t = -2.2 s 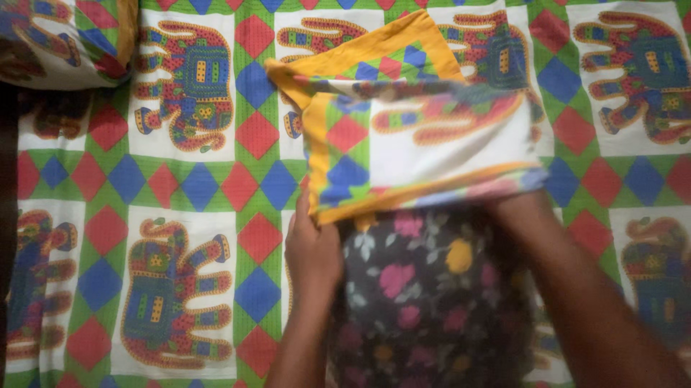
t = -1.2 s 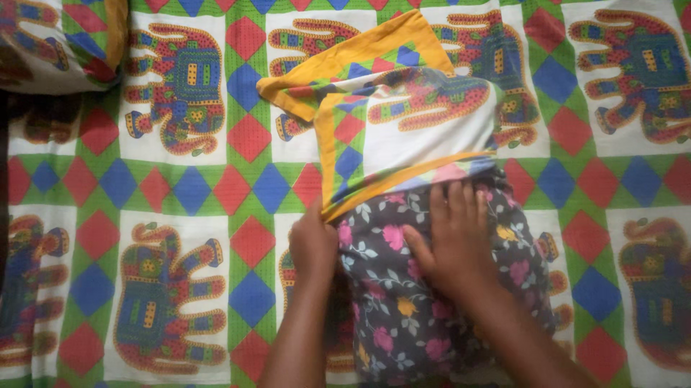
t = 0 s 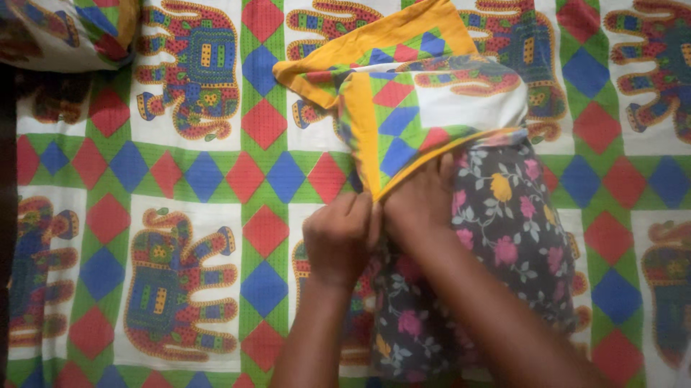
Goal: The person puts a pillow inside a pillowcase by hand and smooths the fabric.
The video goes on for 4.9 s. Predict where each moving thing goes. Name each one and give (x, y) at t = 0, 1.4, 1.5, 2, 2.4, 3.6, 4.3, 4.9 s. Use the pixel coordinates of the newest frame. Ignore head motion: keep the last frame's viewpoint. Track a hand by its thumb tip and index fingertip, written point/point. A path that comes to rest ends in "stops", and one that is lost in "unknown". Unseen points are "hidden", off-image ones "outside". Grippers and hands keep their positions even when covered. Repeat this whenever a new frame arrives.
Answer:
dark floral pillow: (486, 232) (439, 252) (439, 252) (514, 226) (489, 253) (493, 294) (485, 306) (485, 308)
yellow-edged elephant print pillowcase: (416, 99) (408, 106) (410, 106) (416, 113) (423, 109) (431, 106) (425, 113) (405, 108)
left hand: (373, 201)/(363, 210) (379, 239)/(376, 219) (376, 238)/(372, 221) (428, 252)/(426, 195) (465, 204)/(467, 170) (541, 104)/(536, 91) (543, 127)/(535, 118) (527, 133)/(516, 121)
right hand: (377, 182)/(384, 152) (387, 122)/(395, 108) (391, 129)/(399, 114) (414, 215)/(417, 190) (532, 209)/(549, 183) (481, 193)/(481, 163) (453, 218)/(463, 177) (440, 226)/(451, 177)

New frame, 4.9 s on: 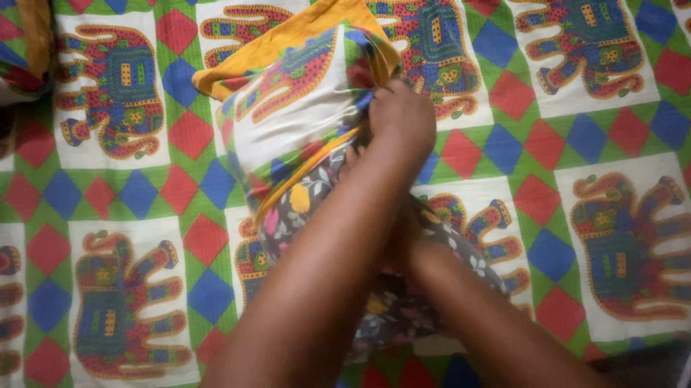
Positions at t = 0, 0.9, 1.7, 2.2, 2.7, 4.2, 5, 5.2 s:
dark floral pillow: (383, 291) (366, 255) (401, 206) (350, 268) (296, 257) (311, 292) (339, 254) (283, 277)
yellow-edged elephant print pillowcase: (302, 106) (305, 113) (367, 52) (298, 76) (259, 104) (249, 140) (223, 132) (232, 127)
left hand: (421, 114)/(412, 104) (296, 217)/(237, 194) (324, 155)/(309, 132) (252, 166)/(287, 150) (233, 218)/(188, 193) (296, 243)/(291, 221) (210, 239)/(209, 229) (212, 242)/(202, 225)
right hand: (336, 217)/(339, 168) (415, 145)/(420, 130) (402, 108)/(398, 66) (272, 187)/(265, 135) (321, 205)/(319, 154) (329, 237)/(317, 219) (243, 239)/(243, 210) (231, 185)/(231, 154)

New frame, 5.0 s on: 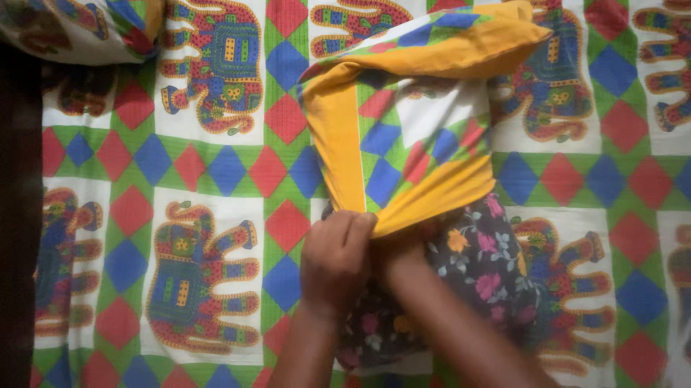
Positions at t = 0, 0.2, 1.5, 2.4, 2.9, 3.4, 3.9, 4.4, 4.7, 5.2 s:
dark floral pillow: (459, 264) (399, 277) (418, 289) (496, 294) (500, 305) (397, 295) (440, 302) (449, 286) (401, 307) (406, 303)
yellow-edged elephant print pillowcase: (405, 124) (398, 119) (407, 137) (424, 148) (436, 134) (443, 146) (427, 143) (377, 168) (371, 161) (370, 152)
left hand: (364, 230)/(369, 220) (350, 231)/(347, 213) (340, 247)/(334, 242) (534, 187)/(532, 179) (549, 172)/(546, 177) (537, 256)/(536, 238) (367, 254)/(372, 231) (353, 295)/(355, 280) (334, 280)/(323, 261) (334, 256)/(324, 256)
right hand: (357, 231)/(358, 201) (358, 175)/(362, 144) (391, 220)/(398, 193) (535, 221)/(524, 215) (507, 218)/(495, 212) (466, 242)/(461, 230) (524, 267)/(545, 249) (342, 251)/(342, 221) (348, 222)/(352, 192) (381, 190)/(391, 164)

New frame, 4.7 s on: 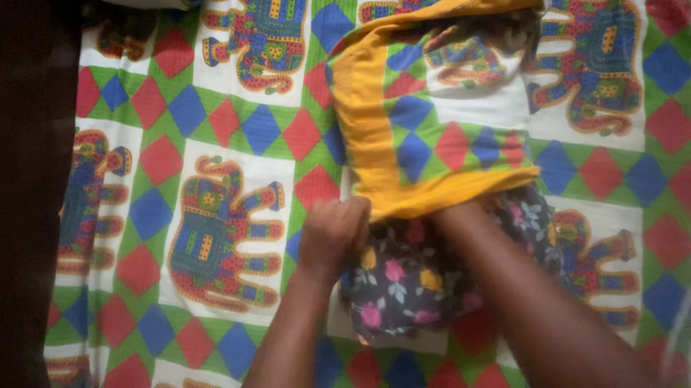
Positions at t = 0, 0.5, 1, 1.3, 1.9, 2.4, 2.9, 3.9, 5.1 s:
dark floral pillow: (432, 264) (435, 259) (424, 250) (423, 273) (470, 251) (411, 248) (477, 241) (482, 216) (429, 263)
yellow-edged elephant print pillowcase: (432, 108) (436, 96) (376, 101) (384, 107) (388, 102) (404, 91) (416, 98) (407, 87) (380, 115)
left hand: (373, 227)/(366, 205) (379, 201)/(371, 200) (341, 251)/(336, 245) (351, 259)/(340, 253) (494, 161)/(485, 152) (529, 159)/(526, 155) (457, 231)/(453, 199) (410, 188)/(405, 188) (342, 187)/(337, 184)
right hand: (388, 174)/(396, 146) (425, 147)/(439, 122) (372, 166)/(382, 137) (395, 220)/(402, 188) (493, 206)/(516, 183) (480, 177)/(488, 163) (519, 183)/(540, 160) (388, 193)/(392, 182) (445, 160)/(484, 109)

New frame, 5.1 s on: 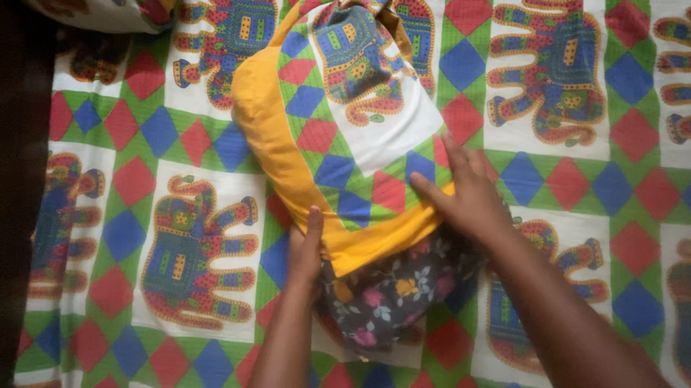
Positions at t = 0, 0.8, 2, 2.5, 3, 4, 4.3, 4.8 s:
dark floral pillow: (399, 280) (479, 282) (523, 252) (517, 286) (499, 281) (501, 261) (509, 254) (501, 258)
yellow-edged elephant print pillowcase: (345, 135) (413, 77) (513, 85) (522, 97) (487, 126) (499, 122) (496, 122) (484, 120)
left hand: (312, 207)/(310, 203) (457, 126)/(424, 101) (469, 189)/(458, 176) (472, 220)/(476, 214) (409, 270)/(417, 259) (405, 231)/(394, 239) (414, 237)/(402, 240) (407, 217)/(398, 208)
right hand: (410, 177)/(445, 126) (483, 129)/(428, 132) (563, 201)/(583, 176) (491, 192)/(491, 171) (586, 213)/(586, 191) (407, 237)/(415, 226) (416, 192)/(429, 173) (424, 190)/(437, 169)

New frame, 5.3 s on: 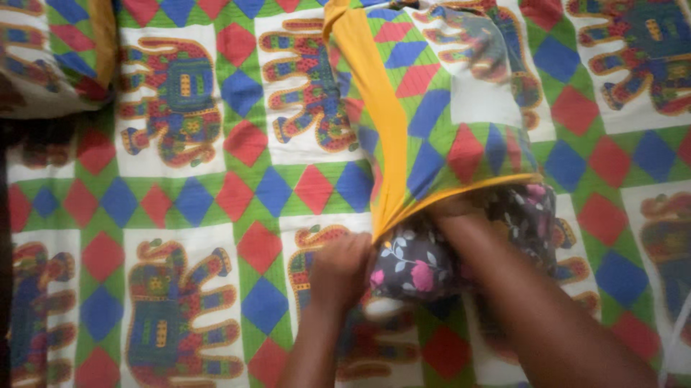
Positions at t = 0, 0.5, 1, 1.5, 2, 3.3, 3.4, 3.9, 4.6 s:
dark floral pillow: (453, 242) (490, 231) (503, 234) (508, 245) (551, 239) (531, 246) (503, 250) (505, 260) (499, 259)
yellow-edged elephant print pillowcase: (432, 108) (425, 121) (442, 112) (452, 112) (489, 97) (515, 111) (502, 114) (475, 127) (459, 128)
left hand: (374, 250)/(366, 250) (396, 306)/(387, 312) (419, 279)/(397, 260) (511, 193)/(518, 181) (590, 162)/(593, 149) (679, 196)/(665, 204) (658, 208)/(641, 215) (483, 255)/(458, 222) (411, 233)/(399, 223)
right hand: (397, 165)/(411, 140) (392, 171)/(407, 143) (421, 245)/(437, 208) (539, 240)/(581, 214) (570, 211)/(570, 188) (619, 184)/(604, 196) (587, 206)/(575, 213) (543, 239)/(534, 214) (562, 196)/(536, 191)

